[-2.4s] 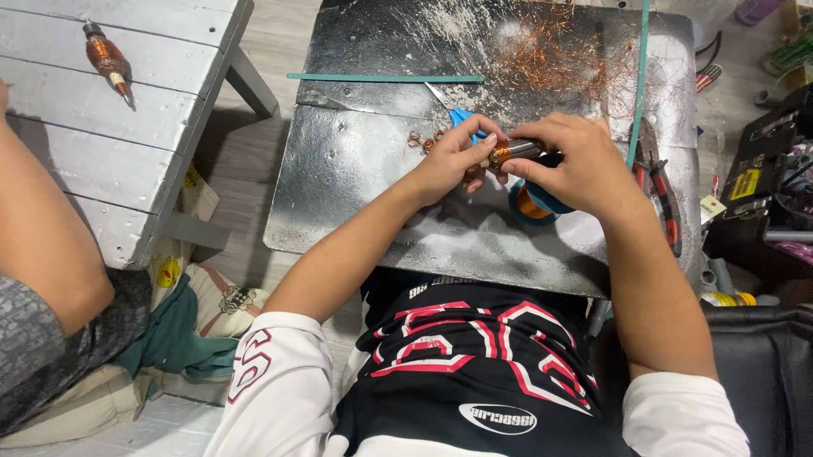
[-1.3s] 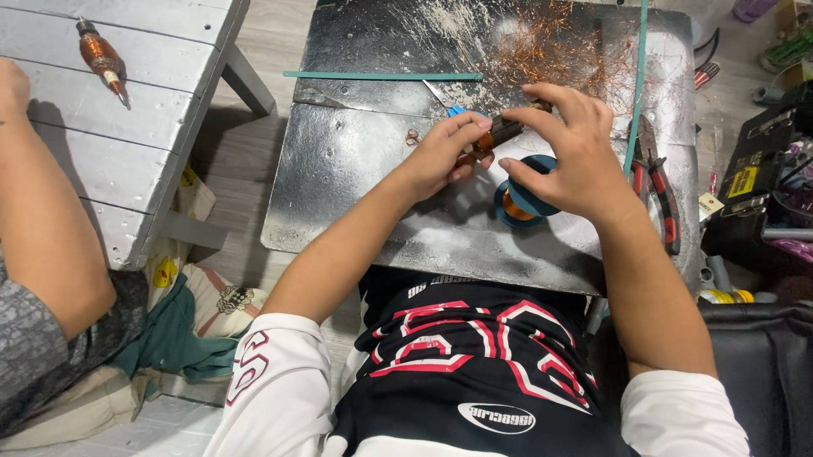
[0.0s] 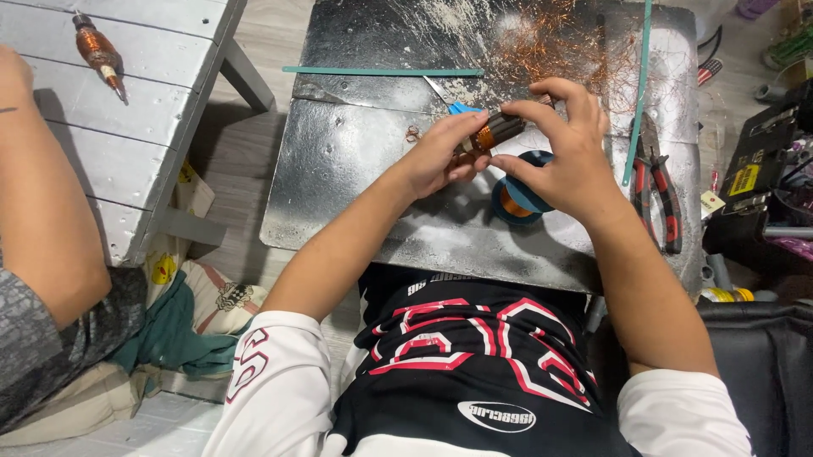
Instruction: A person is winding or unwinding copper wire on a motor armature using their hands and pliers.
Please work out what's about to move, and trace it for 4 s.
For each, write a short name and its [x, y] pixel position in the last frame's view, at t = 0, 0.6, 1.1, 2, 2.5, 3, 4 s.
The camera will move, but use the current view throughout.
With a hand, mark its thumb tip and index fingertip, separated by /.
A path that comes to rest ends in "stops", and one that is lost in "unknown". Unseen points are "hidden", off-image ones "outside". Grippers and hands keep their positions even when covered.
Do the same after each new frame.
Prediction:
copper-wound motor armature: [499, 129] [505, 140] [509, 139] [507, 139] [494, 119] stops
blue spool of copper wire: [523, 192] [522, 191] [524, 192] [520, 185] [515, 175] [512, 180] [531, 196]
left hand: [483, 114]/[501, 132] [487, 114]/[501, 134] [488, 122]/[502, 123] [496, 142]/[495, 132] [479, 123]/[481, 122] [473, 112]/[474, 109] [476, 113]/[481, 117]
right hand: [492, 163]/[507, 112] [496, 157]/[505, 121] [493, 160]/[508, 119] [495, 165]/[508, 114] [485, 157]/[551, 76] [490, 165]/[505, 147] [500, 151]/[515, 153]

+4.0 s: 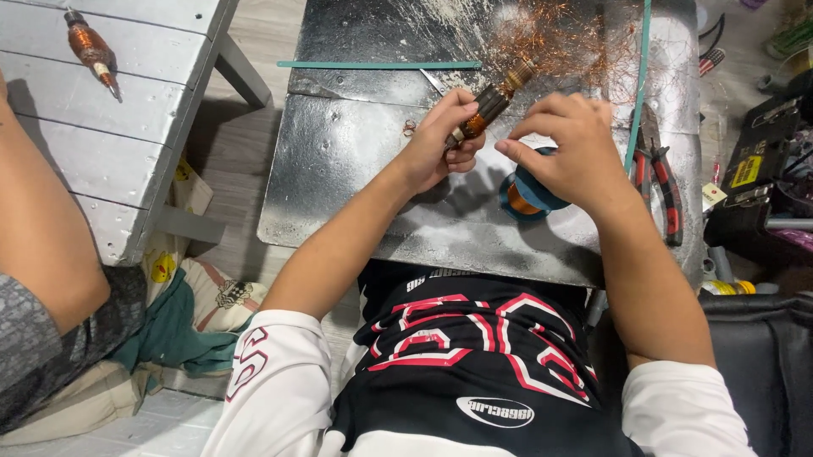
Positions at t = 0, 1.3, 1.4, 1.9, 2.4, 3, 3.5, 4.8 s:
copper-wound motor armature: [488, 107] [499, 118] [500, 120] [503, 126] [501, 124] [495, 132] stops
left hand: [474, 104]/[480, 108] [480, 103]/[507, 106] [480, 105]/[510, 109] [480, 104]/[510, 122] [476, 103]/[504, 105] [507, 149]/[496, 136] [506, 145]/[506, 137] [482, 108]/[505, 115]
right hand: [498, 142]/[514, 145] [504, 153]/[510, 161] [505, 153]/[511, 159] [508, 152]/[515, 158] [505, 148]/[507, 150] [501, 167]/[517, 171] [502, 166]/[522, 169] [503, 157]/[511, 158]

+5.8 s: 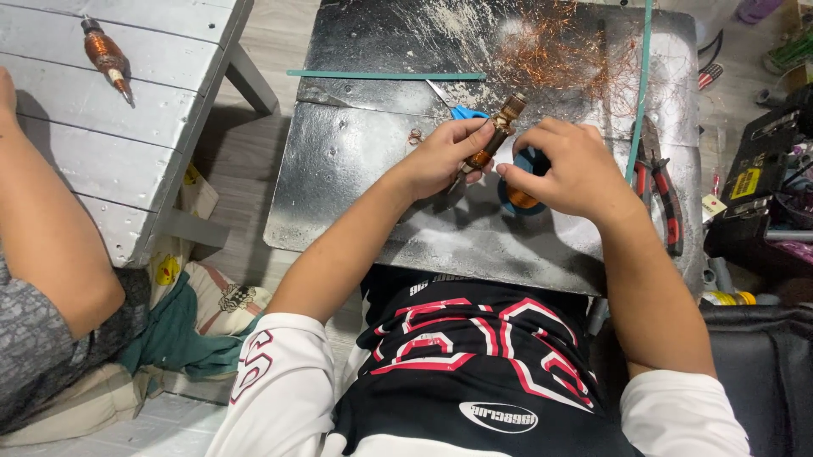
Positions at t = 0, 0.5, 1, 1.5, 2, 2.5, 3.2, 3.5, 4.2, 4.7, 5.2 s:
copper-wound motor armature: [490, 138] [490, 141] [474, 131] [470, 129] [470, 126] [474, 131] [488, 136] [489, 137] [492, 145] [496, 153] [500, 151]
left hand: [488, 127]/[505, 136] [480, 114]/[499, 133] [486, 106]/[494, 126] [481, 104]/[494, 124] [495, 123]/[492, 125] [496, 128]/[490, 109] [485, 111]/[499, 110] [482, 109]/[498, 107] [481, 116]/[502, 118] [486, 116]/[497, 139] [499, 128]/[497, 137]
right hand: [502, 169]/[518, 155] [498, 178]/[511, 167] [519, 161]/[542, 154] [498, 185]/[511, 178] [510, 168]/[522, 175] [511, 164]/[528, 176] [503, 165]/[524, 173] [500, 164]/[524, 171] [496, 167]/[524, 169] [493, 173]/[519, 169] [493, 170]/[518, 163]

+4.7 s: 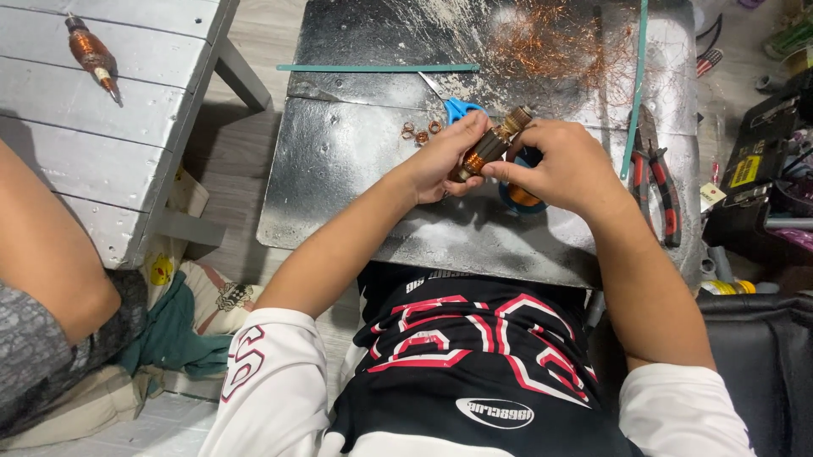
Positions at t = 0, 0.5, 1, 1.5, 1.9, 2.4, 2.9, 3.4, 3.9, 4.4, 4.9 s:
copper-wound motor armature: [490, 146] [495, 144] [489, 138] [477, 140] [474, 138] [482, 142] [485, 145] [492, 141] [490, 163] [488, 158] [486, 137]
left hand: [480, 108]/[491, 131] [493, 121]/[491, 129] [487, 111]/[487, 126] [494, 150]/[488, 117] [500, 164]/[503, 122] [499, 147]/[503, 129] [490, 126]/[506, 128] [493, 117]/[507, 122] [510, 129]/[519, 146] [504, 129]/[502, 148] [496, 112]/[507, 104]
right hand: [488, 167]/[514, 163] [488, 164]/[513, 156] [497, 160]/[505, 160] [494, 168]/[509, 161] [494, 171]/[510, 163] [491, 170]/[509, 164] [499, 162]/[507, 157] [497, 152]/[512, 149] [500, 164]/[507, 169] [496, 161]/[497, 161] [501, 146]/[500, 144]

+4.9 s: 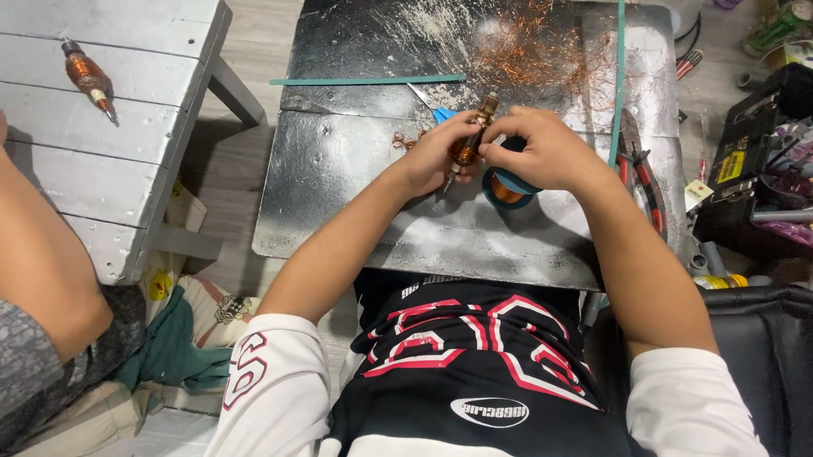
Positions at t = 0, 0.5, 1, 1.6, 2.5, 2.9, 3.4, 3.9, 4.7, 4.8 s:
left hand: [478, 119]/[489, 110] [478, 121]/[487, 109] [476, 108]/[482, 109] [466, 104]/[479, 108] [468, 107]/[479, 122] [481, 123]/[492, 125] [483, 132]/[492, 112] [474, 117]/[490, 108] [485, 145]/[486, 133] [482, 146]/[485, 132]
right hand: [484, 150]/[483, 148] [475, 166]/[490, 164] [478, 160]/[493, 159] [479, 159]/[485, 163] [475, 157]/[493, 157] [477, 157]/[495, 156] [480, 154]/[497, 155] [477, 150]/[495, 153] [482, 161]/[499, 155] [479, 162]/[500, 158]

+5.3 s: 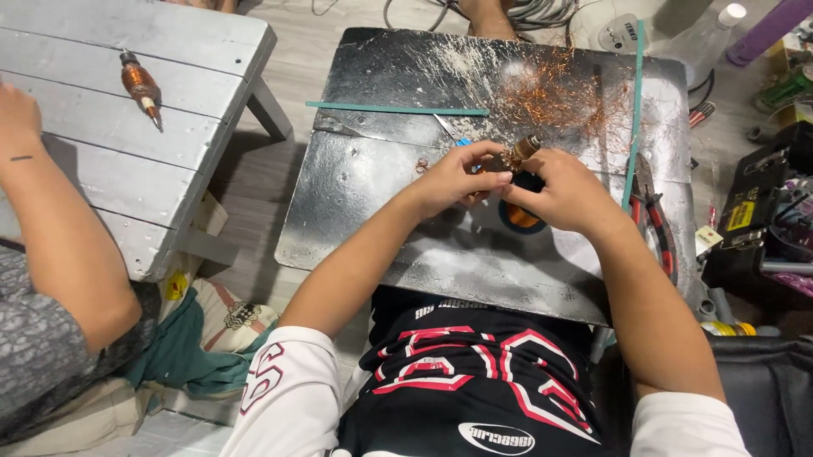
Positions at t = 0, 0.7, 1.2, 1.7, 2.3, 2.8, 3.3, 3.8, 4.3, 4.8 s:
left hand: [508, 177]/[513, 157] [507, 172]/[511, 161] [502, 167]/[508, 158] [503, 161]/[506, 162] [504, 159]/[503, 160] [505, 160]/[503, 159] [504, 160]/[501, 160] stops
right hand: [497, 185]/[526, 186] [498, 182]/[522, 186] [497, 183]/[516, 178] [496, 179]/[518, 178] [498, 179]/[520, 174] [497, 178]/[517, 174] [503, 177]/[521, 176] [494, 183]/[511, 181] [499, 182]/[515, 182] [495, 177]/[510, 178]

